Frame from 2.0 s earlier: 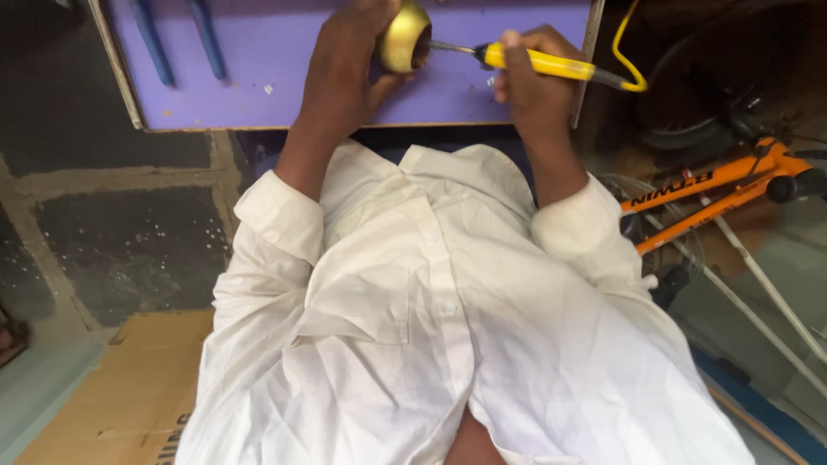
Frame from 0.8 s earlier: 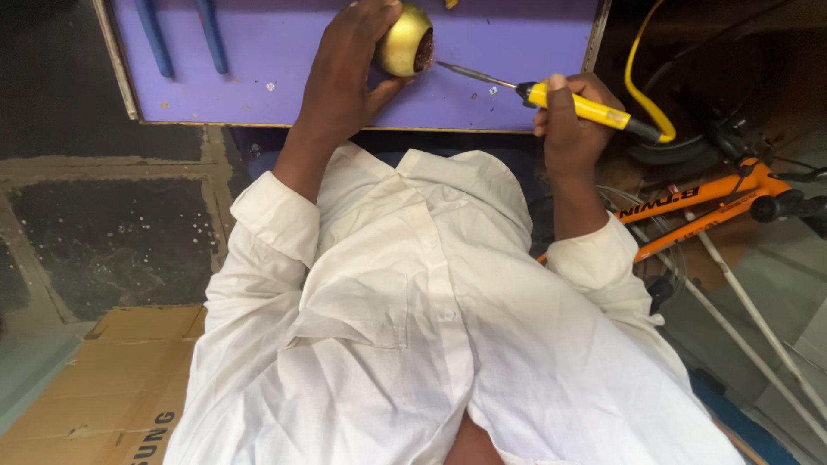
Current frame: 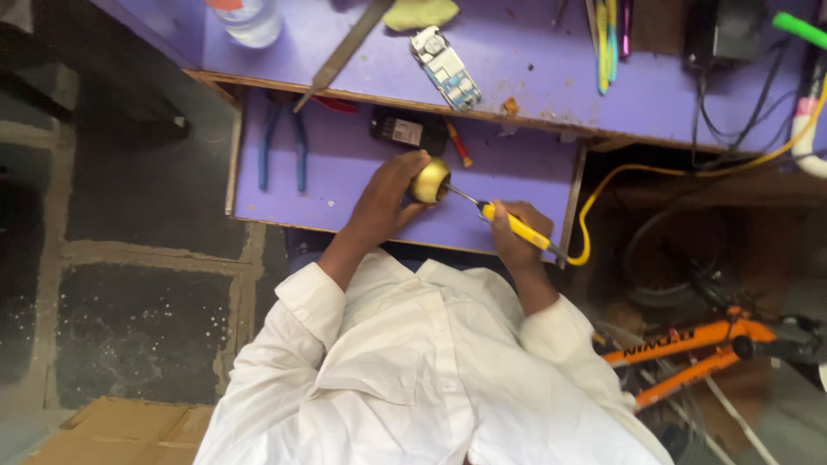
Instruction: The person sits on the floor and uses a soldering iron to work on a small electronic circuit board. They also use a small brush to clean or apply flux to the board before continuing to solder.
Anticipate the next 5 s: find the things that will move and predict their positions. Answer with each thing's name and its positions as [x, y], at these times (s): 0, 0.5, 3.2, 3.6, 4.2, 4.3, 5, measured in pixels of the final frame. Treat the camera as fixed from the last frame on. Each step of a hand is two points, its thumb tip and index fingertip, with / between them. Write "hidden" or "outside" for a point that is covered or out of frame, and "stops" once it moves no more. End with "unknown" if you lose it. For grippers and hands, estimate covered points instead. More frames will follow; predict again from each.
yellow soldering iron: [507, 221] [504, 241] [628, 242] [587, 232] [556, 205] [553, 206] [539, 206]
small phone circuit board: [446, 68] [446, 68] [446, 68] [453, 88] [464, 118] [463, 122] [460, 134]
left hand: [432, 207]/[427, 156] [435, 209]/[433, 159] [455, 139]/[438, 117] [460, 133]/[443, 128] [443, 133]/[442, 118] [442, 136]/[438, 124] [440, 143]/[440, 135]
right hand: [498, 208]/[499, 206] [491, 239]/[490, 224] [644, 259]/[622, 229] [574, 239]/[597, 222] [544, 210]/[565, 195] [540, 215]/[561, 198] [530, 207]/[549, 195]

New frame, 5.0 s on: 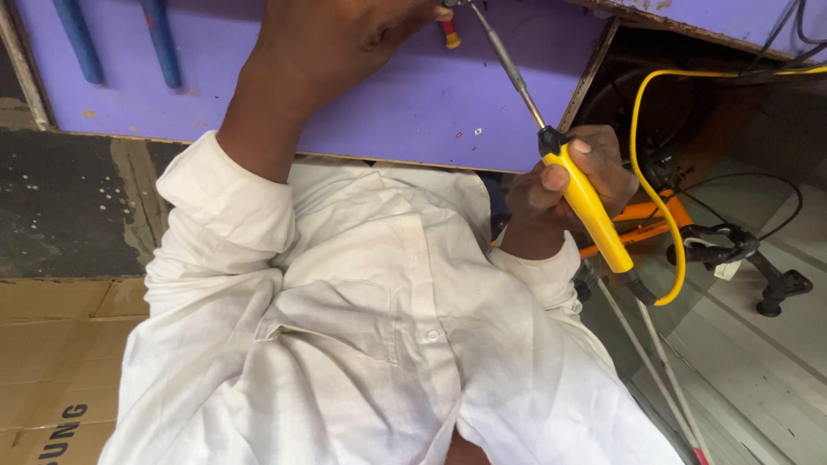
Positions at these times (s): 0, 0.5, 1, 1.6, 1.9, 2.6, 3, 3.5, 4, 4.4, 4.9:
yellow soldering iron: [566, 168] [559, 169] [557, 170] [553, 173] [532, 181] [522, 182] [523, 182] [523, 182] [509, 187] stops
right hand: [556, 174]/[581, 147] [549, 173]/[572, 152] [544, 177]/[570, 156] [538, 180]/[560, 152] [517, 180]/[549, 170] [507, 176]/[539, 170] [508, 174]/[539, 171] [506, 173]/[536, 169] [491, 175]/[516, 177] [492, 175]/[518, 177] [496, 176]/[524, 175]

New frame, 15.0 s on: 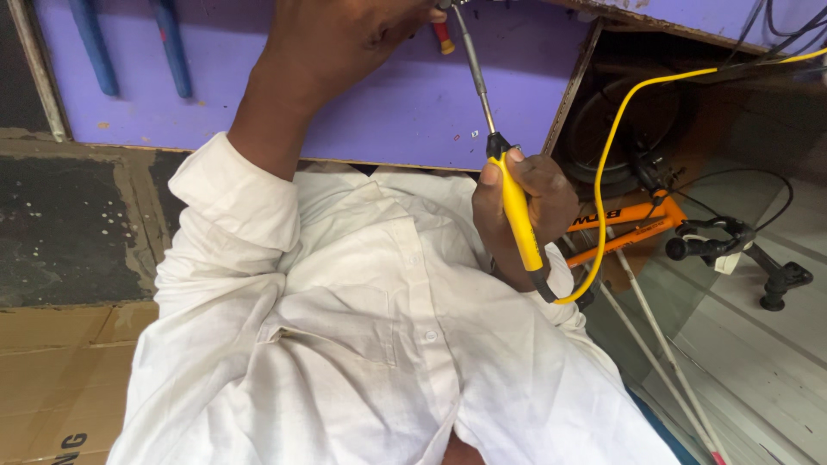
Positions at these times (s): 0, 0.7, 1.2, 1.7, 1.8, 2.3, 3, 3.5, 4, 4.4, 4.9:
left hand: [414, 26]/[422, 14] [412, 23]/[424, 12] [400, 22]/[421, 12] [402, 21]/[425, 10] [402, 17]/[423, 11] stops

